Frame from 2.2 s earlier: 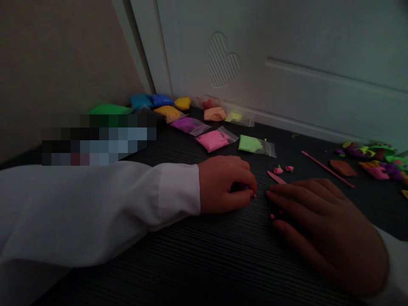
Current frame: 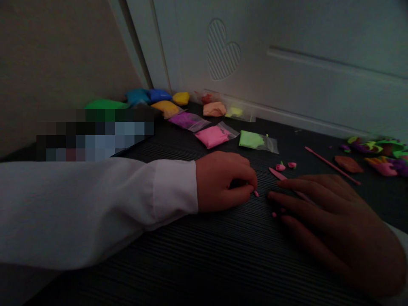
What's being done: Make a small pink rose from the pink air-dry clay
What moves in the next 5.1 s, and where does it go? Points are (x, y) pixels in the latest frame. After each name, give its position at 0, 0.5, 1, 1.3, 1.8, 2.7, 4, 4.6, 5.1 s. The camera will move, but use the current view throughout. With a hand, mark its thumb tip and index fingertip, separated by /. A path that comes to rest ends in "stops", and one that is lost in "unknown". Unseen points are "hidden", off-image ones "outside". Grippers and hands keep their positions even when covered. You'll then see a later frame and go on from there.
left hand: (250, 190)/(256, 195) (249, 190)/(255, 194) (249, 189)/(255, 194) (249, 189)/(255, 194) (249, 188)/(255, 194) (258, 197)/(261, 197) stops
right hand: (289, 219)/(272, 201) (286, 222)/(269, 201) (285, 224)/(267, 204) (284, 225)/(268, 203) (283, 220)/(270, 203) (285, 223)/(266, 199) (282, 228)/(263, 205) (284, 225)/(268, 204) (282, 224)/(264, 197)

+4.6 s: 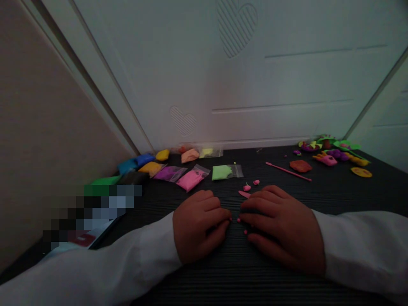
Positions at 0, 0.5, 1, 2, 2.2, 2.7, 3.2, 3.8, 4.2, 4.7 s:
small pink clay ball: (230, 219) (231, 219) hidden hidden (230, 228) (231, 230) (230, 226) (230, 222) hidden hidden
left hand: (226, 222)/(233, 221) (226, 222)/(234, 221) (226, 221)/(233, 217) (226, 222)/(231, 221) (227, 227)/(234, 226) (228, 230)/(236, 226) (228, 230)/(236, 226) (228, 229)/(235, 224) (230, 237)/(236, 235) (229, 241)/(235, 238)

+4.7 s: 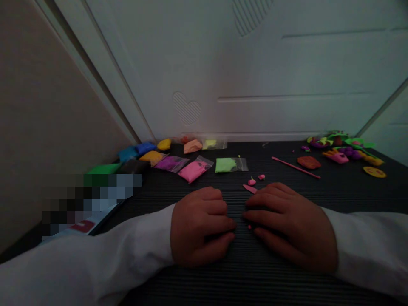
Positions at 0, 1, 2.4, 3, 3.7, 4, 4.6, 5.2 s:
left hand: (232, 235)/(238, 232) (233, 235)/(238, 232) (232, 242)/(237, 238) (232, 243)/(237, 242) (233, 241)/(236, 239) (231, 247)/(237, 243) (231, 245)/(235, 242) (232, 244)/(240, 238)

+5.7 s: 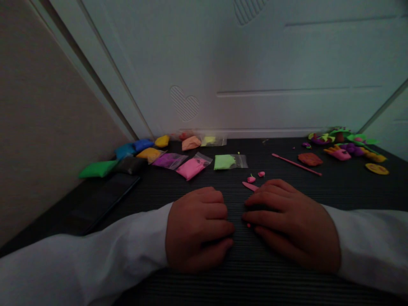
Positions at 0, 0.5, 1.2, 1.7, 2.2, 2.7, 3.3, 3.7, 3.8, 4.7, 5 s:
small pink clay piece: hidden hidden hidden hidden (204, 209) (210, 211) (218, 213) (222, 214) (231, 217) (231, 221) (231, 221)
left hand: (231, 242)/(238, 236) (230, 229)/(235, 229) (227, 214)/(230, 217) (229, 214)/(228, 215) (187, 183)/(177, 161) (208, 202)/(209, 183) (207, 213)/(212, 210) (219, 216)/(226, 210) (227, 219)/(236, 212) (225, 214)/(235, 212) (226, 217)/(234, 217)
right hand: (258, 229)/(244, 223) (258, 231)/(242, 220) (260, 226)/(242, 217) (258, 225)/(246, 217) (260, 224)/(247, 217) (260, 223)/(247, 217) (260, 227)/(248, 219) (259, 228)/(245, 216) (259, 227)/(245, 214) (262, 223)/(245, 213) (260, 223)/(244, 211)

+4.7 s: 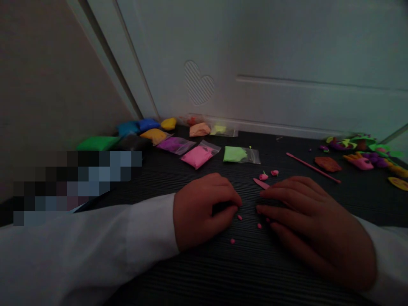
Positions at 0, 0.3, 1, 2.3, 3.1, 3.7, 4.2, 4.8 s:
left hand: (234, 209)/(245, 209) (235, 212)/(243, 214) (231, 204)/(237, 205) (231, 200)/(237, 201) stops
right hand: (274, 224)/(255, 211) (272, 224)/(255, 209) (254, 251)/(235, 219) (255, 260)/(236, 226) (258, 255)/(238, 222) (260, 255)/(240, 229) (260, 255)/(239, 224) (259, 255)/(239, 233)

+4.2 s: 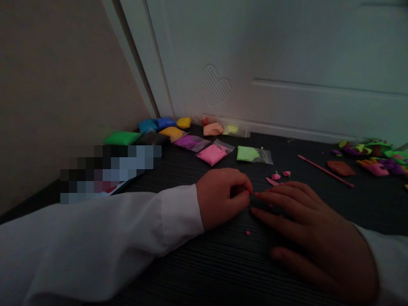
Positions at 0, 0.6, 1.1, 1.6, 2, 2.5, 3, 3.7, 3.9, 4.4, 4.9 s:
small pink clay piece: hidden hidden hidden (257, 219) (256, 218) (255, 215) (254, 213) (254, 219) (255, 221) (253, 216) (251, 212)
right hand: (274, 247)/(254, 218) (273, 247)/(254, 225) (273, 246)/(253, 218) (274, 246)/(254, 213) (276, 244)/(256, 225) (274, 244)/(254, 218) (275, 243)/(255, 211) (272, 246)/(253, 215) (273, 248)/(253, 226) (272, 247)/(253, 223) (296, 241)/(276, 223)

